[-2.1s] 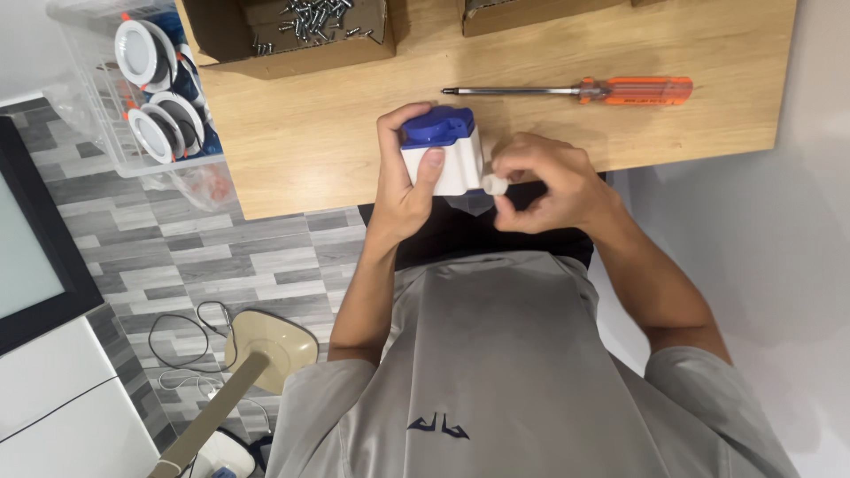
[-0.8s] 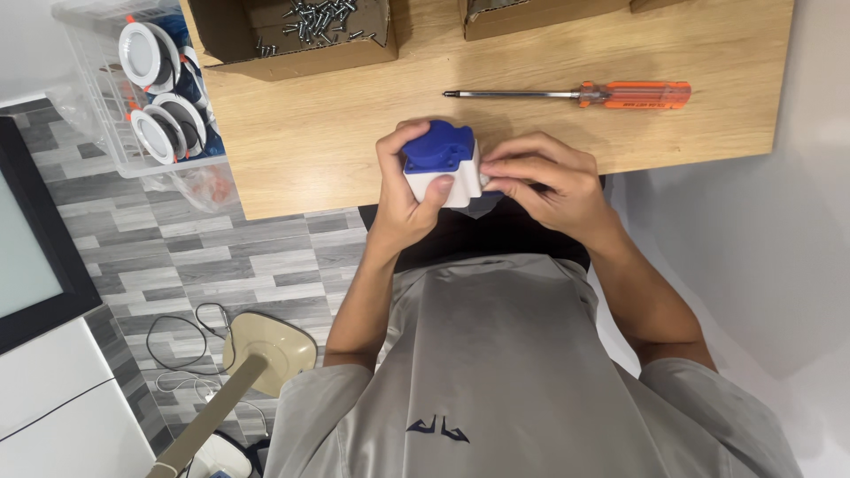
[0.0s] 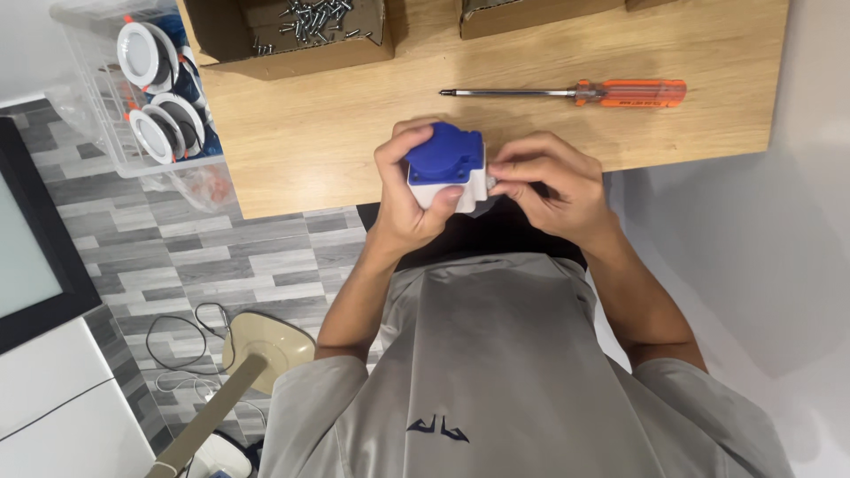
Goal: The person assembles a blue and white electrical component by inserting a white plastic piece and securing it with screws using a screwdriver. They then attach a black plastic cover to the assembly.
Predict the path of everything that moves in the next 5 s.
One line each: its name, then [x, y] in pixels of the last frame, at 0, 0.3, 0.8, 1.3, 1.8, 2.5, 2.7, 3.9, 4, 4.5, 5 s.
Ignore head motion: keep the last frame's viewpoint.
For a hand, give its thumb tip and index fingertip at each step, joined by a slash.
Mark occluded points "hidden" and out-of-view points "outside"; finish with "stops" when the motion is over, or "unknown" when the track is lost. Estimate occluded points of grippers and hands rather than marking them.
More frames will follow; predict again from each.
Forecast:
blue and white electrical socket box: [446, 166] [450, 168] [451, 172] [436, 176] [437, 171] [451, 153] [432, 149] [433, 180] [433, 179] [438, 183] [441, 194]
small round white plastic piece: [490, 182] [494, 186] [488, 187] [482, 189] [485, 188] hidden hidden [485, 192] [485, 192] [487, 196] [492, 201]
left hand: [456, 188]/[426, 126] [449, 185]/[430, 131] [434, 161]/[446, 127] [439, 193]/[409, 137] [440, 181]/[416, 128] [466, 170]/[428, 118] [449, 165]/[410, 114] [440, 211]/[407, 145] [440, 212]/[407, 148] [453, 218]/[416, 154] [465, 240]/[420, 175]
right hand: [486, 180]/[488, 168] [491, 190]/[496, 174] [500, 205]/[479, 201] [481, 191]/[485, 175] [480, 198]/[483, 174] [479, 160]/[486, 144] [505, 142]/[490, 154] [490, 196]/[488, 181] stops

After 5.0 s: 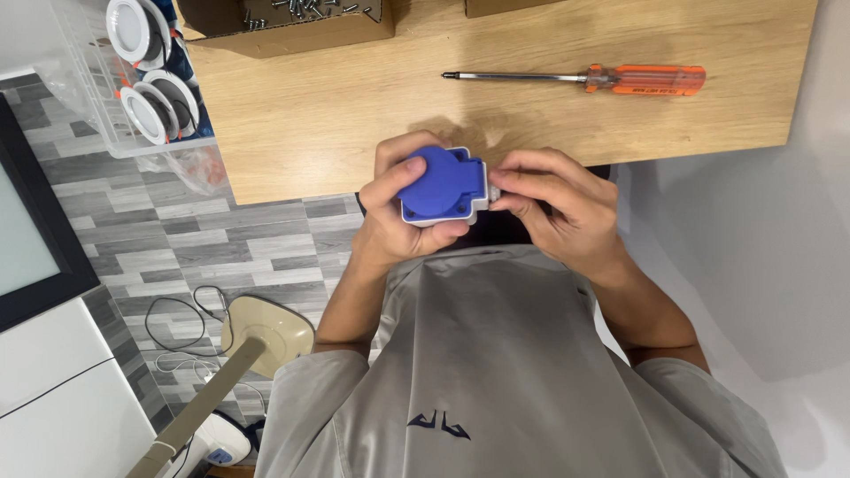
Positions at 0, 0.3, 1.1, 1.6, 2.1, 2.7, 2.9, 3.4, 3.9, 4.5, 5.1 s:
blue and white electrical socket box: [441, 186] [442, 185] [452, 184] [448, 178] [459, 180] [460, 149] [464, 148] [449, 143] [454, 139] [432, 131] [434, 153]
orange-handled screwdriver: [591, 78] [591, 78] [591, 78] [591, 78] [591, 78] [591, 78] [593, 81] [675, 93] outside outside outside
left hand: [465, 234]/[419, 165] [465, 234]/[418, 165] [471, 231]/[426, 164] [453, 214]/[426, 139] [486, 219]/[444, 161] [487, 176]/[447, 126] [489, 174]/[453, 128] [479, 168]/[467, 125] [484, 169]/[471, 125] [462, 172]/[441, 107] [369, 183]/[364, 150]
right hand: [492, 191]/[492, 177] [493, 191]/[493, 184] [502, 188]/[491, 170] [496, 226]/[503, 177] [510, 156]/[495, 179] [598, 102]/[644, 64] [607, 96]/[631, 63] [714, 106]/[743, 69] outside outside [659, 6]/outside

